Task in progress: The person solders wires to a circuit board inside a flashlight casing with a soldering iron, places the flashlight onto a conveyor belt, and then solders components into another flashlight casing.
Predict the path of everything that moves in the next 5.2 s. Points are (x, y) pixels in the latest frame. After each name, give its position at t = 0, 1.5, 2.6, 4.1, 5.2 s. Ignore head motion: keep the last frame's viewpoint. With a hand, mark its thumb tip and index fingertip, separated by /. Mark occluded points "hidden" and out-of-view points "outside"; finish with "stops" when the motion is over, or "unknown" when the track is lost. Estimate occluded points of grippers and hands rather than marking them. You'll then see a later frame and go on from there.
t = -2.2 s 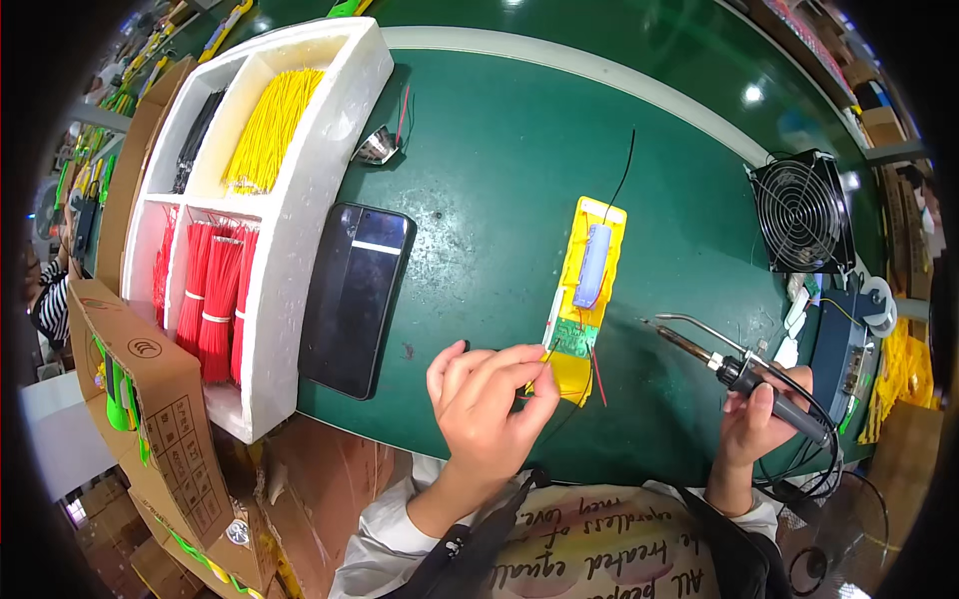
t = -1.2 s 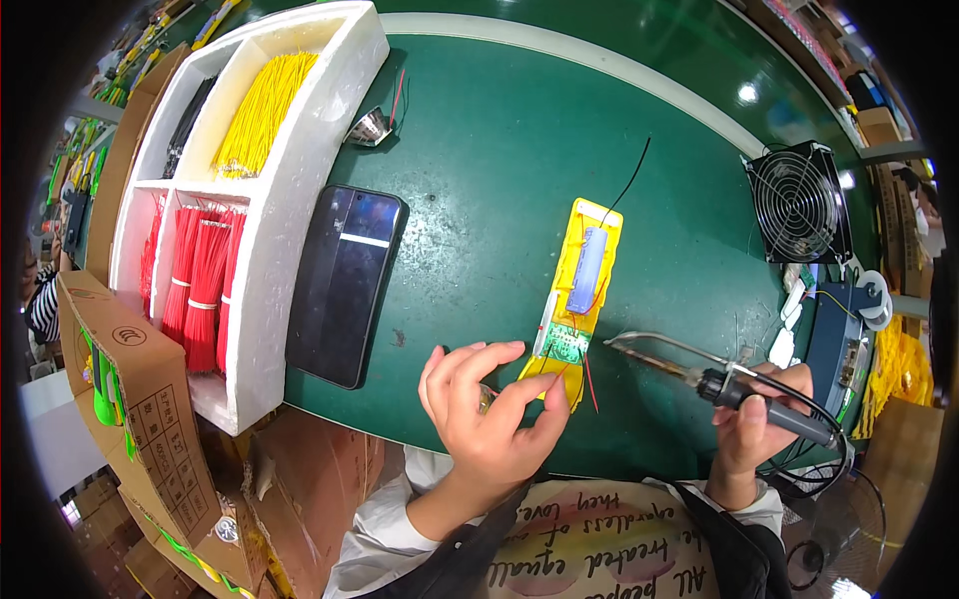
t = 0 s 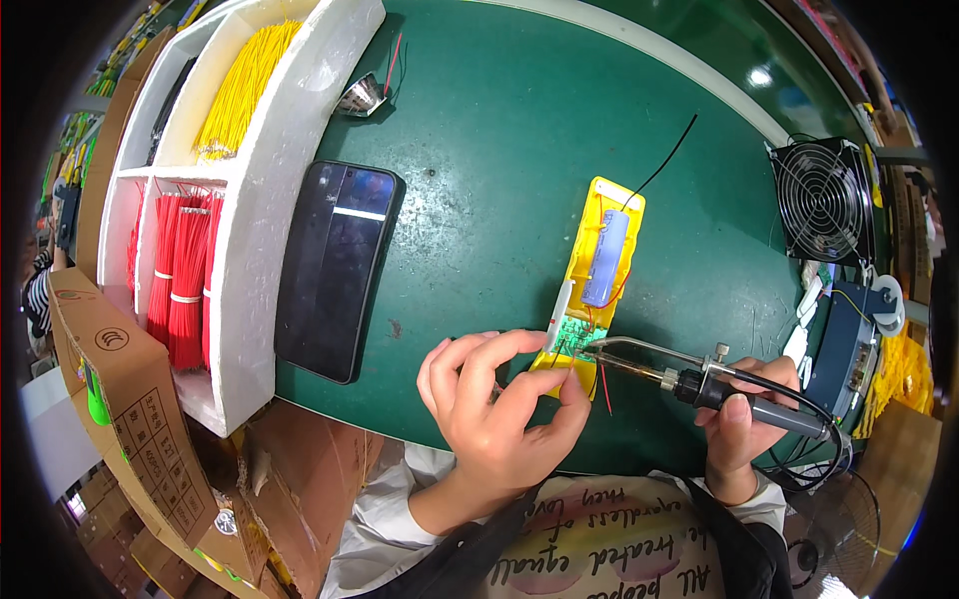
soldering iron with solder feed tube: (704, 391) (707, 400) (806, 375) (791, 341) (793, 398)
yellow flashlight casing with battery and circuit board: (590, 289) (595, 289) (606, 320) (600, 379) (605, 389)
left hand: (554, 380)/(561, 378) (554, 382)/(561, 379) (581, 372)/(570, 360) (558, 401)/(605, 358) (600, 416)/(606, 410)
right hand: (729, 398)/(746, 378) (729, 410)/(749, 392) (822, 375)/(814, 373) (808, 344)/(812, 347) (815, 415)/(818, 397)

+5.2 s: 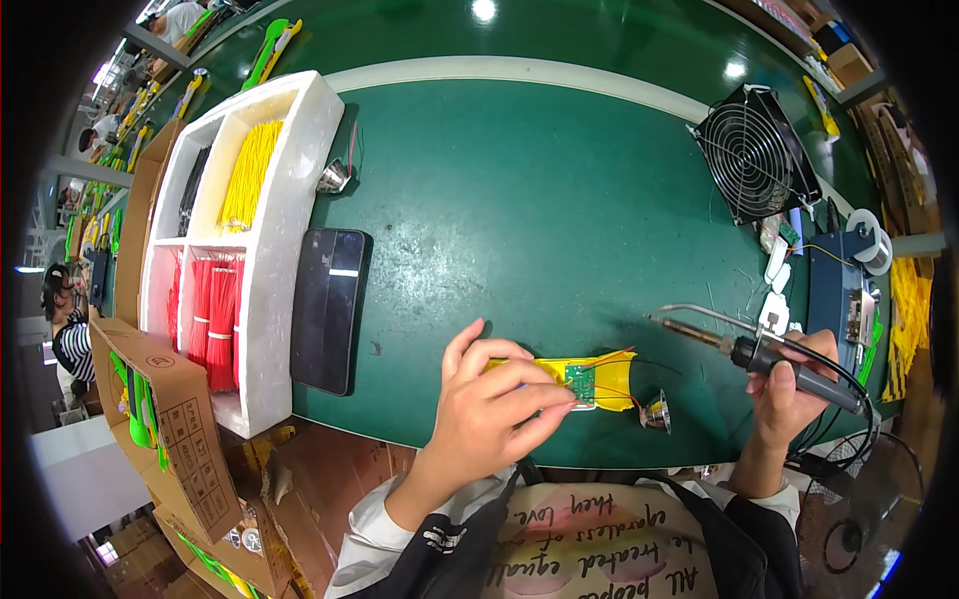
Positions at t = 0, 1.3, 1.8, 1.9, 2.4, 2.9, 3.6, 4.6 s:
soldering iron with solder feed tube: (757, 356) (685, 400) (684, 400) (687, 399) (699, 400) (755, 344) (748, 293) (739, 373)
right hand: (783, 365)/(791, 350) (699, 398)/(720, 383) (700, 398)/(717, 383) (704, 397)/(721, 383) (717, 398)/(734, 382) (787, 343)/(796, 331) (765, 288)/(772, 291) (764, 368)/(772, 354)

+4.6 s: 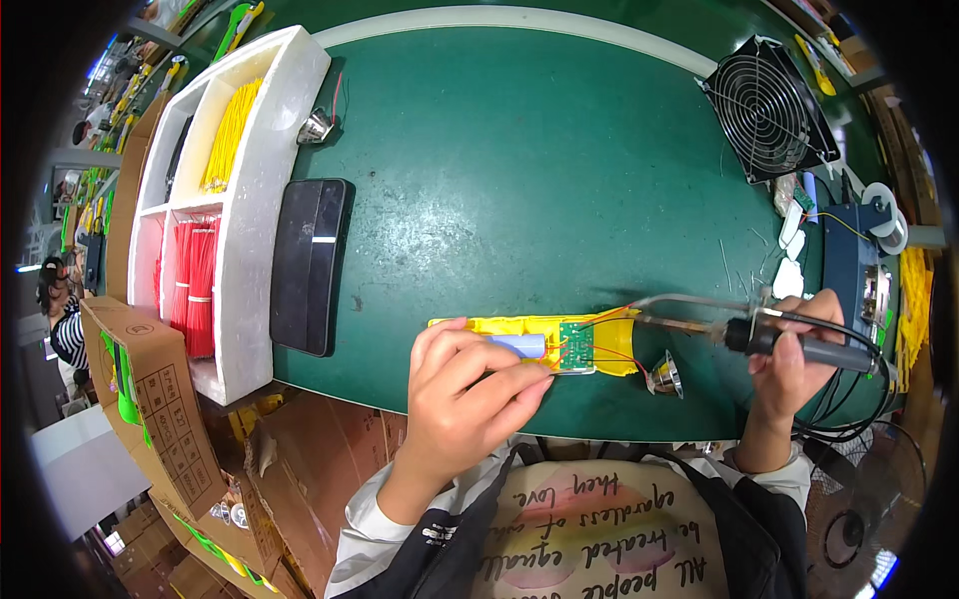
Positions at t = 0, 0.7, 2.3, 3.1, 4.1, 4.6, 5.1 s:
soldering iron with solder feed tube: (757, 338) (698, 380) (724, 375) (771, 327) hidden hidden (792, 219)
yellow flashlight casing with battery and circuit board: (539, 344) (540, 343) hidden (547, 344) outside outside outside
green flashlight cover with solar panel: hidden hidden hidden hidden (109, 387) (109, 387) (116, 368)
yellow flashlight casing with battery and circuit board: hidden hidden hidden hidden hidden (107, 405) (133, 368)
right hand: (785, 334)/(791, 320) (717, 387)/(740, 365) (742, 386)/(766, 359) (801, 327)/(803, 313) (840, 265)/(842, 271) (843, 269)/(841, 250) (803, 220)/(805, 225)

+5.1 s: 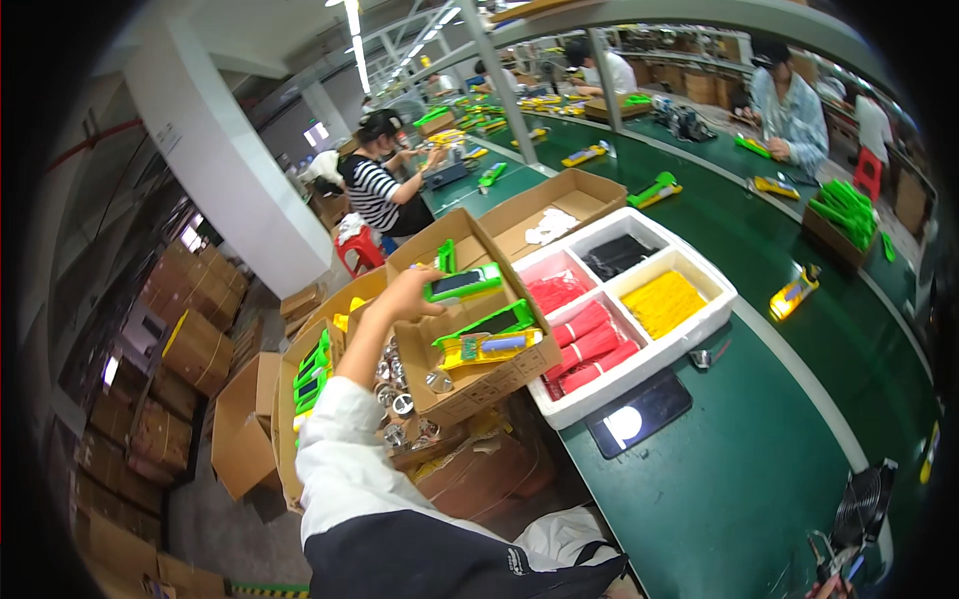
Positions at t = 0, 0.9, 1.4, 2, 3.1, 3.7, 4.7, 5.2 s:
soldering iron with solder feed tube: (829, 572) hidden hidden outside outside (814, 592) outside (746, 594)
green flashlight cover with solar panel: (462, 282) (691, 545) (715, 547) (722, 544) (722, 546) (709, 579) stops
yellow flashlight casing with battery and circuit board: (465, 295) (689, 554) (713, 556) (690, 590) stops
left hand: (439, 307)/(445, 275) (705, 537)/(702, 550) (677, 556)/(711, 519) (707, 535)/(714, 528) (682, 523)/(696, 512) (657, 545)/(671, 538) (690, 558)/(699, 553) (682, 560)/(685, 559)

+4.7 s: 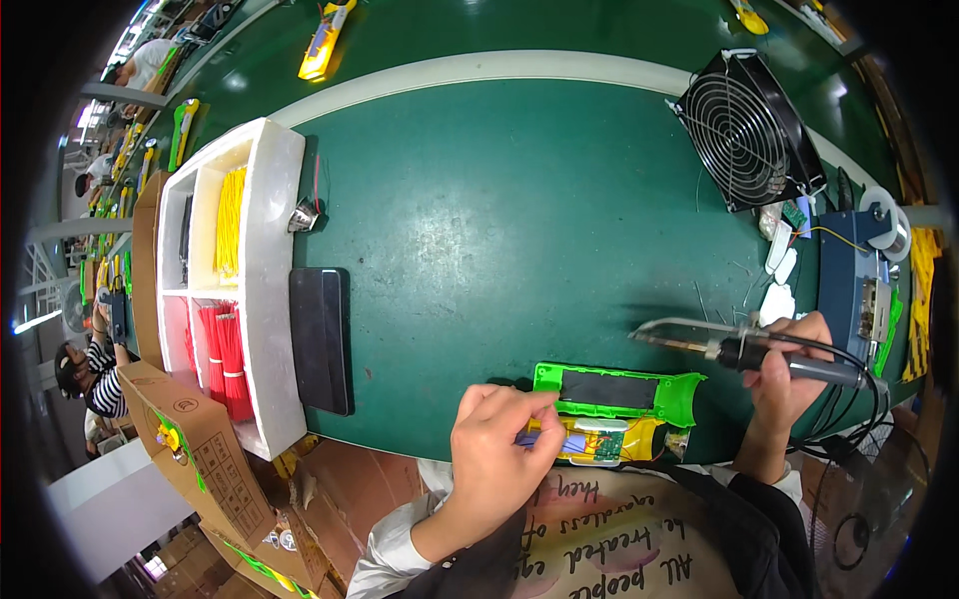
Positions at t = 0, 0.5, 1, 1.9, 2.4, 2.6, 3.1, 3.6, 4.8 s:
soldering iron with solder feed tube: (746, 355) (672, 397) (662, 395) (661, 398) (668, 401) (685, 394) (729, 334) (719, 322) hidden
right hand: (771, 350)/(781, 338) (678, 407)/(702, 384) (666, 403)/(691, 384) (666, 406)/(691, 387) (673, 406)/(698, 386) (691, 403)/(714, 382) (764, 326)/(763, 320) (739, 312)/(745, 311) unknown

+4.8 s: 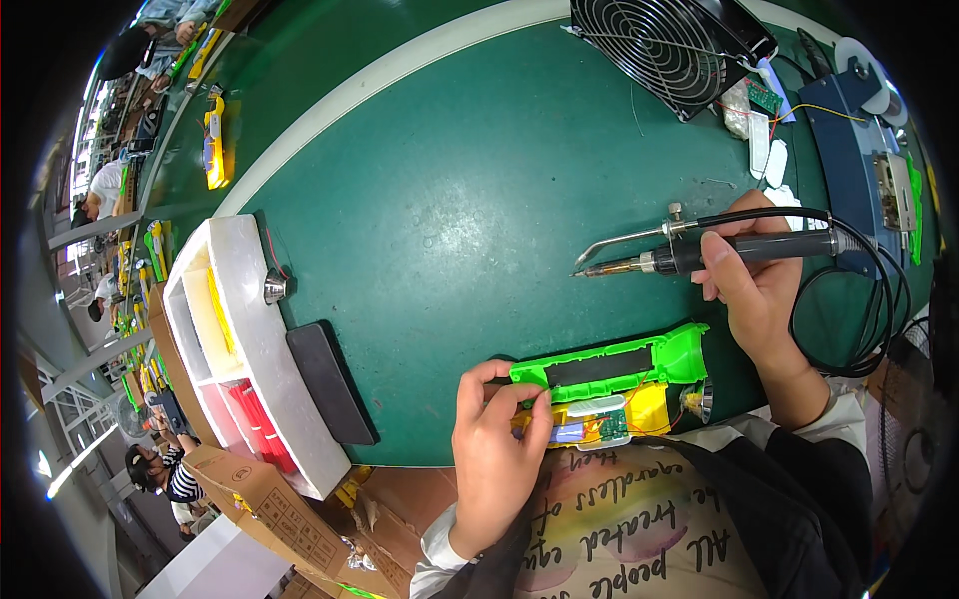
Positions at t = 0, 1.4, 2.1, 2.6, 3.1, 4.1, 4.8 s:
soldering iron with solder feed tube: hidden (690, 257) (688, 257) (689, 255) (705, 239) (795, 368) (721, 430)
left hand: (541, 397)/(531, 391) (540, 396)/(529, 391) (535, 395)/(524, 391) (535, 403)/(526, 396) (523, 423)/(503, 408) (583, 428)/(578, 424) (584, 421)/(578, 424)

